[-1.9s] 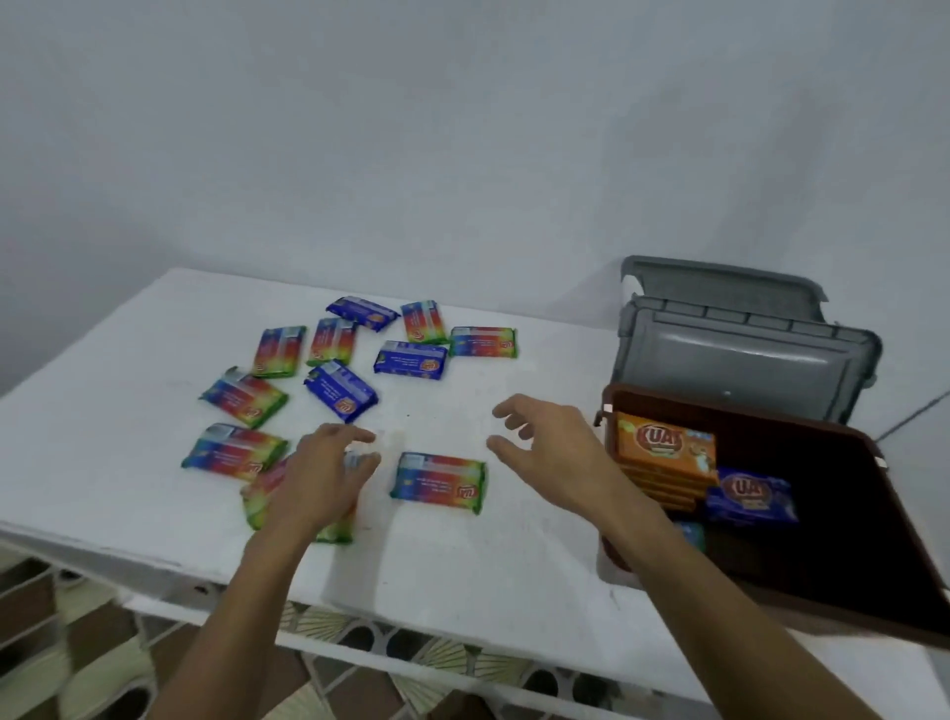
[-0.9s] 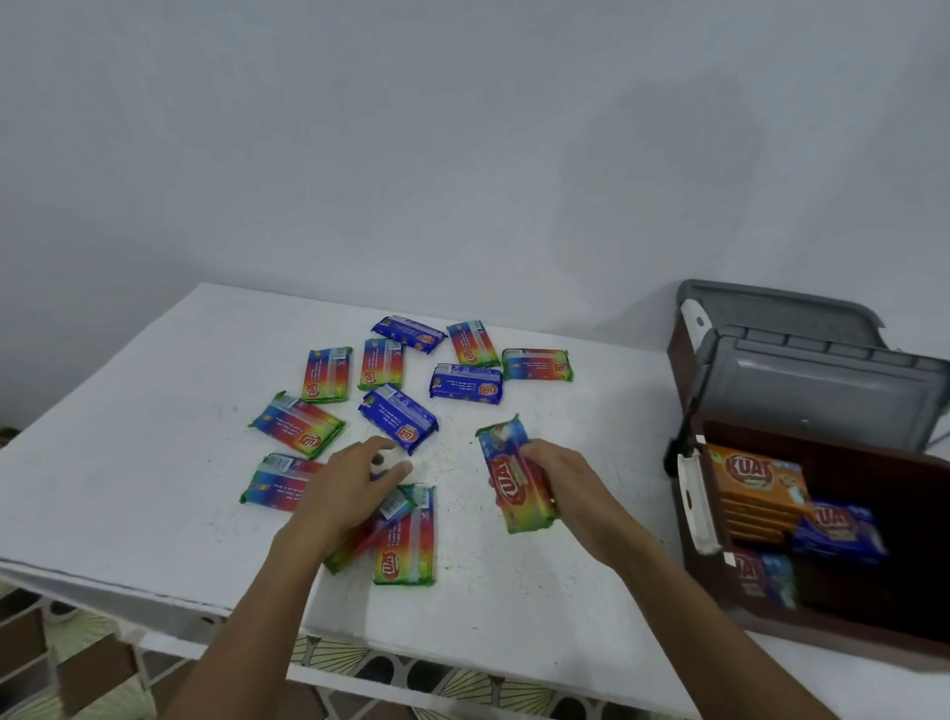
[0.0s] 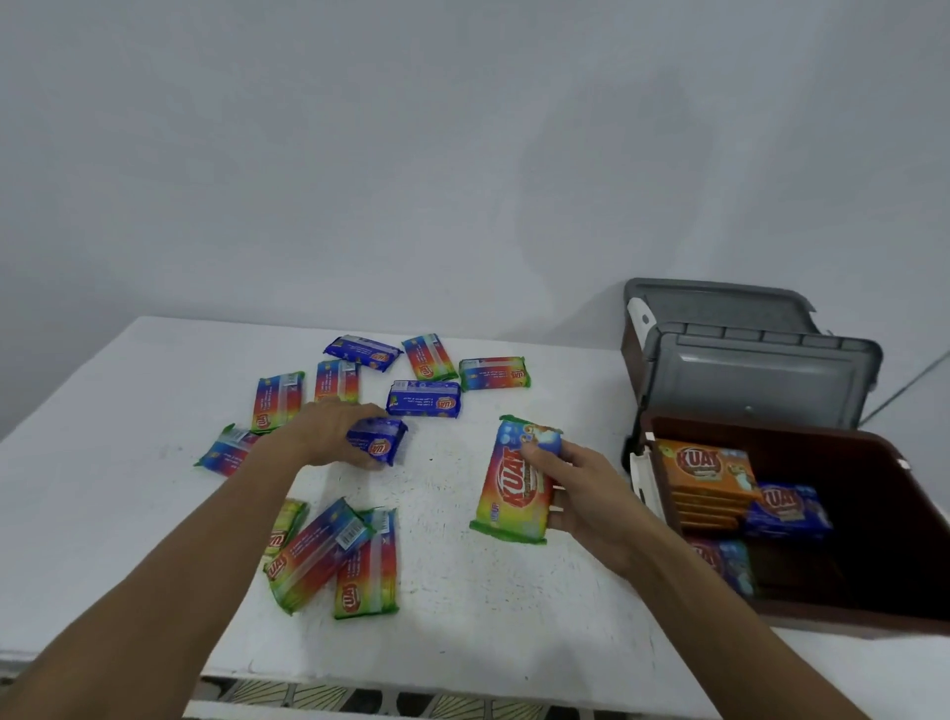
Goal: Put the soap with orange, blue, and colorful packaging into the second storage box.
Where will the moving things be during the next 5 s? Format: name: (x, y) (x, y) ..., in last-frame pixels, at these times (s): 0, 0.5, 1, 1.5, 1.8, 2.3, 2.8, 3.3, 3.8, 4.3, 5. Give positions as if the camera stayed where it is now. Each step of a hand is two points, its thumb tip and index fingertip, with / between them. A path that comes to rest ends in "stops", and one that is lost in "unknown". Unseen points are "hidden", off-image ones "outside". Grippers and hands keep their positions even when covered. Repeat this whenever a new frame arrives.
rainbow-wrapped soap bar: (517, 478) (624, 464) (806, 506) (724, 555) (708, 560) stops
blue-wrapped soap bar: (371, 436) (474, 380) (668, 392) (682, 409) (691, 412) (742, 421) (799, 441) (783, 483) (779, 495) stops
left hand: (382, 462)/(382, 408) (472, 357)/(476, 367) (658, 370)/(652, 350) (681, 393)/(659, 375) (694, 395)/(671, 373) (764, 413)/(723, 371) (783, 435)/(759, 409) (742, 413)/(723, 414) (740, 413)/(724, 415) (655, 407)/(640, 394) (376, 539)/(365, 497)
right hand: (523, 446)/(517, 443) (643, 465)/(632, 443) (825, 497)/(803, 486) (733, 554)/(723, 536) (729, 566)/(715, 532) (805, 424)/(777, 445) (843, 440)/(824, 432) (812, 478)/(810, 457) (805, 486)/(829, 451) (757, 411)/(778, 417) (425, 401)/(438, 378)

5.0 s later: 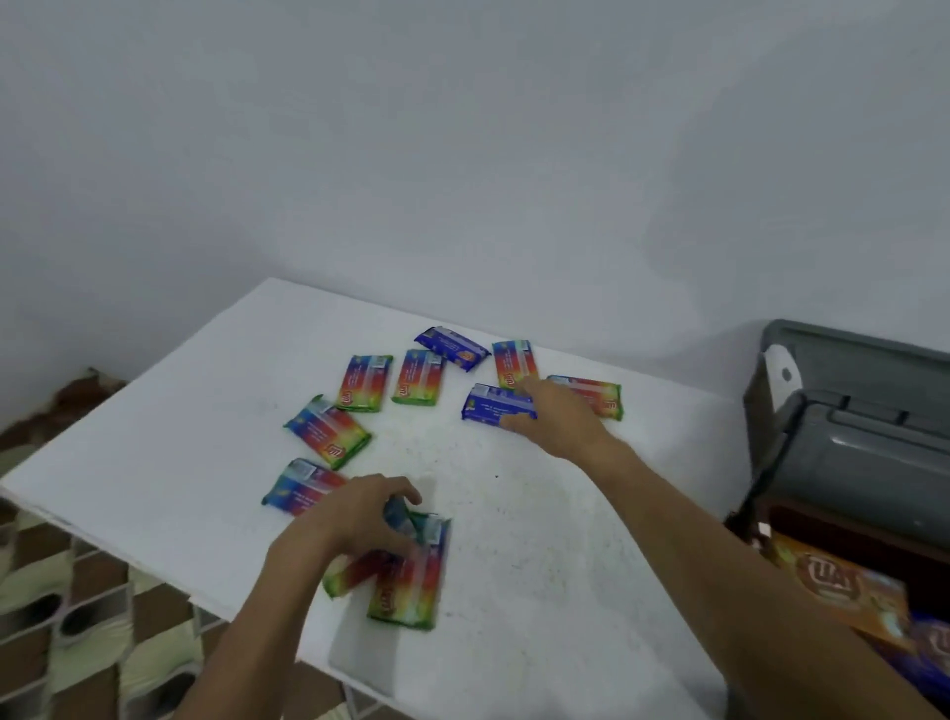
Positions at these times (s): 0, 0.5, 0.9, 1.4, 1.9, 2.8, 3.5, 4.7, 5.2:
rainbow-wrapped soap bar: (371, 549) (366, 544) (383, 527) (506, 493) (747, 531) (868, 547) (932, 579) (937, 719) (828, 701)
blue-wrapped soap bar: (500, 405) (493, 407) (519, 402) (643, 411) (921, 536) outside outside stops
left hand: (422, 549)/(421, 500) (411, 541)/(416, 499) (423, 515)/(421, 478) (521, 455)/(522, 441) (731, 460)/(734, 470) (835, 491)/(827, 496) (896, 506)/(876, 510) (877, 534)/(830, 502) (867, 538)/(835, 523)
right hand: (500, 416)/(518, 393) (482, 426)/(502, 386) (526, 380)/(519, 389) (644, 384)/(637, 379) (946, 522)/(940, 499) outside outside (936, 696)/(911, 656) (837, 691)/(848, 648)

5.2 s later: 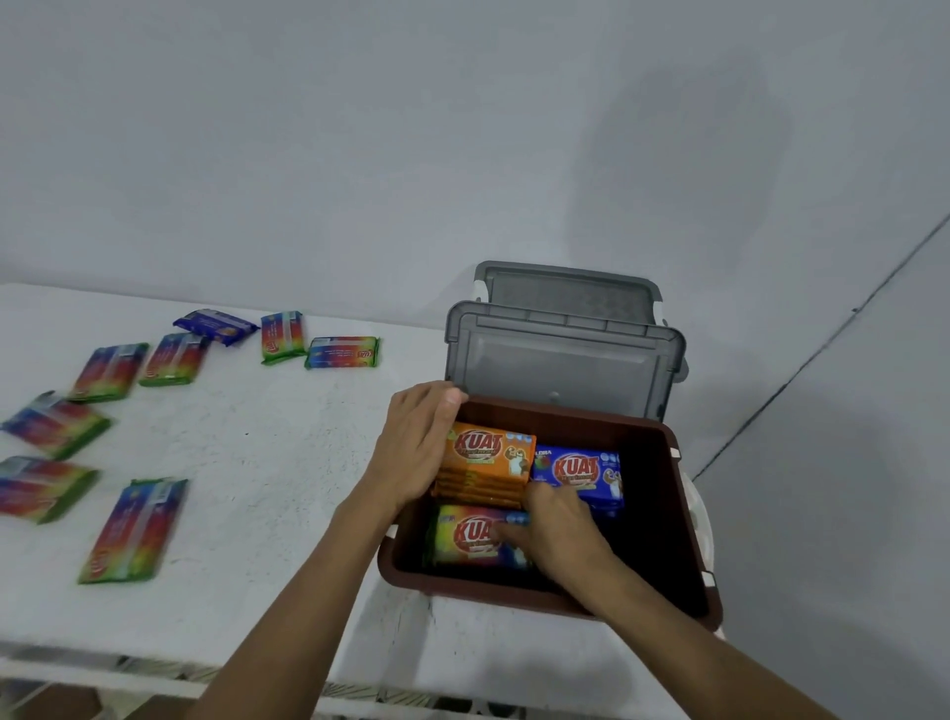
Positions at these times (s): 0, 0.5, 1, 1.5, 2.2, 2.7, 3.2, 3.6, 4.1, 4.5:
rainbow-wrapped soap bar: (343, 352) (343, 352) (343, 352) (336, 351) (325, 375) (357, 342) (464, 412) (485, 494) (482, 530) (475, 532)
rainbow-wrapped soap bar: (134, 530) (134, 530) (148, 528) (161, 526) (198, 469) (247, 420) (368, 398) (430, 403) (438, 409) (439, 410)
left hand: (448, 395)/(467, 399) (414, 391)/(441, 398) (195, 434)/(196, 469) (193, 455)/(201, 482) (215, 454)/(223, 428) (244, 383)/(270, 387) (372, 377)/(392, 376) (434, 383)/(437, 376) (441, 385)/(434, 375) (442, 385)/(433, 373)
right hand: (489, 527)/(511, 497) (497, 481)/(519, 482) (315, 350)/(336, 357) (310, 357)/(330, 332) (297, 358)/(322, 351) (344, 312)/(341, 317) (475, 386)/(478, 375) (501, 486)/(513, 464) (495, 530)/(523, 519) (488, 532)/(504, 524)

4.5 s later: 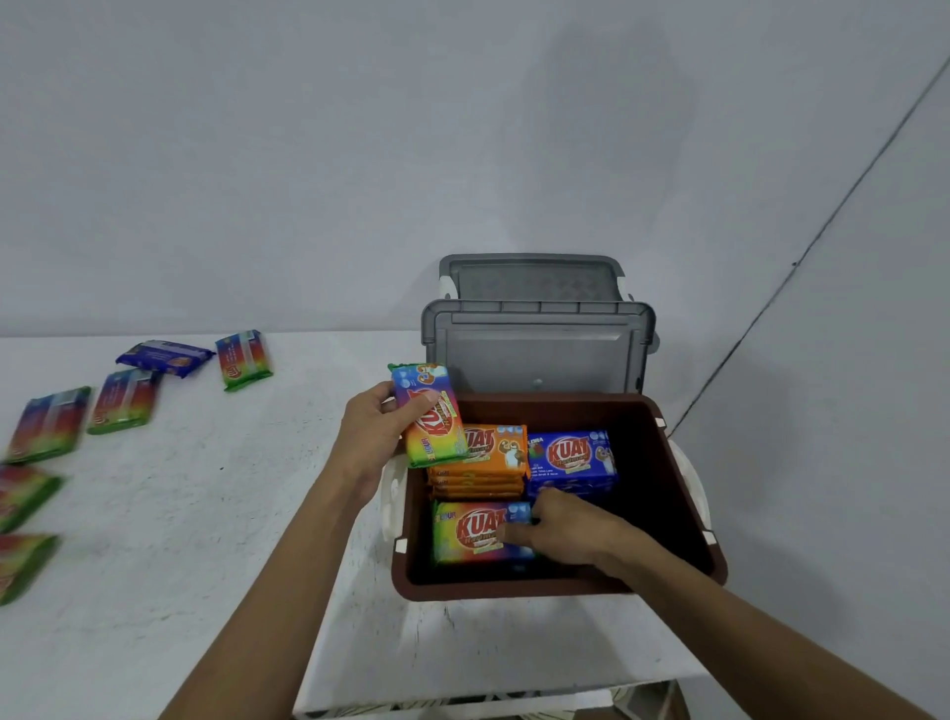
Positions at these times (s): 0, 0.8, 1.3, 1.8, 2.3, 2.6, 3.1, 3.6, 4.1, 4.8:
rainbow-wrapped soap bar: (429, 414) (462, 461) (496, 495) (487, 525) stops
rainbow-wrapped soap bar: (243, 359) (243, 359) (243, 359) (243, 359) (243, 359) (243, 359) (243, 359) (240, 353) (243, 341) (372, 374)
blue-wrapped soap bar: (165, 356) (165, 356) (165, 356) (165, 356) (165, 356) (165, 356) (165, 356) (174, 357) (141, 325) (279, 349)
left hand: (428, 389)/(416, 378) (474, 417)/(473, 405) (432, 398)/(424, 394) (413, 400)/(428, 400) (385, 403)/(420, 406) (263, 408)/(304, 417) (116, 369)/(132, 375) (197, 370)/(186, 348) (125, 314)/(141, 319) (263, 339)/(281, 339)
right hand: (495, 528)/(507, 517) (481, 417)/(487, 392) (519, 471)/(519, 453) (500, 507)/(522, 493) (493, 474)/(513, 455) (344, 396)/(371, 389) (201, 347)/(223, 348) (220, 372)/(239, 354) (240, 328)/(237, 331) (358, 356)/(368, 336)

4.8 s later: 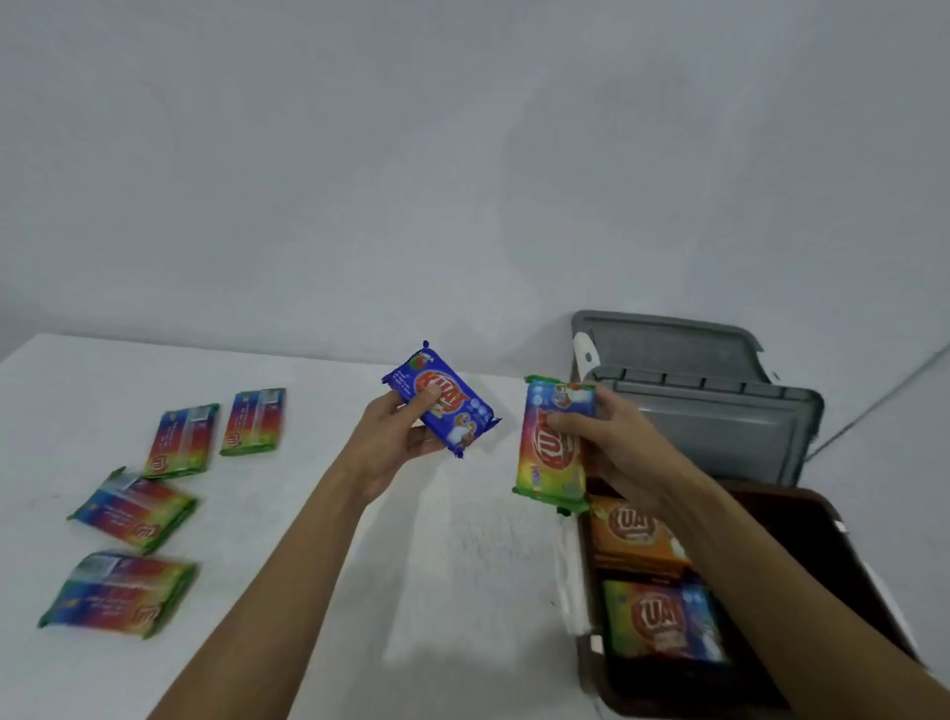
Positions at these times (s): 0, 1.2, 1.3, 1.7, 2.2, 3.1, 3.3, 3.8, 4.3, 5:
rainbow-wrapped soap bar: (555, 444) (768, 641) (763, 650) (734, 655) stops
blue-wrapped soap bar: (441, 399) (633, 463) (630, 462) (632, 465) (648, 474) (729, 534) stops
left hand: (438, 391)/(445, 390) (656, 463)/(612, 428) (654, 465)/(608, 428) (656, 467)/(617, 432) (677, 477)/(637, 440) (640, 468)/(623, 440) (636, 469)/(618, 440) (629, 472)/(621, 449) (434, 504)/(450, 502) (158, 615)/(106, 577)
right hand: (544, 425)/(545, 401) (771, 628)/(781, 603) (765, 633)/(769, 608) (757, 639)/(738, 593) (774, 569)/(784, 554) (774, 535)/(758, 508) (761, 539)/(770, 517) (754, 533)/(780, 502) (567, 498)/(587, 497) (136, 517)/(144, 505)

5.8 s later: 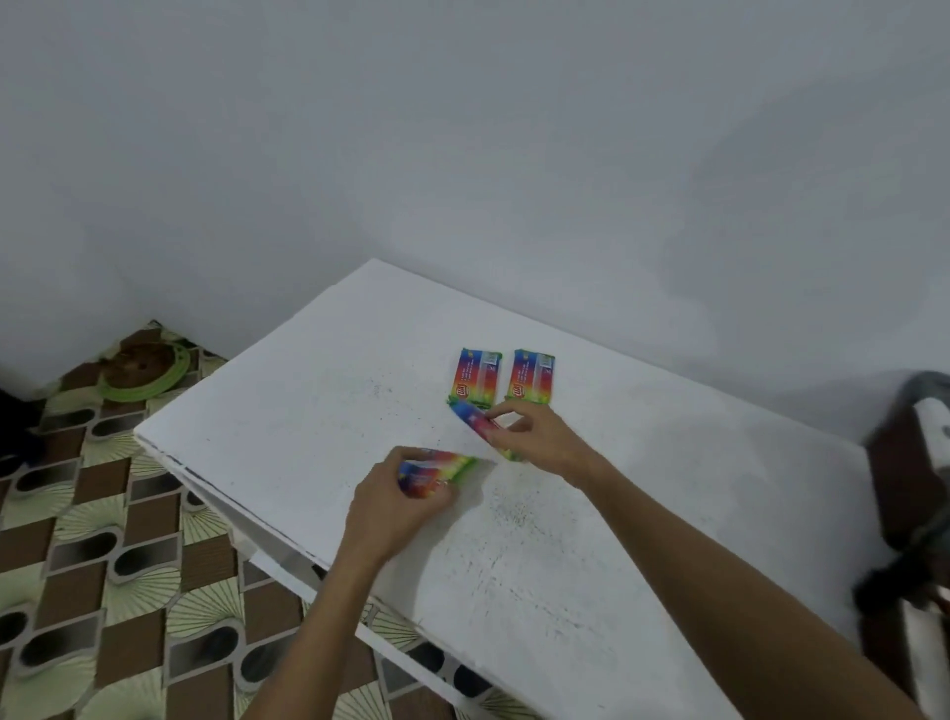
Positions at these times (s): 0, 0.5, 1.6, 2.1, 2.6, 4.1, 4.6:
rainbow-wrapped soap bar: (484, 428) (640, 456) outside outside outside hidden hidden
rainbow-wrapped soap bar: (433, 474) (531, 465) outside outside outside outside outside
left hand: (458, 482)/(436, 458) (502, 433)/(517, 434) outside outside outside outside outside
right hand: (482, 429)/(483, 417) (655, 446)/(642, 434) outside outside outside outside outside

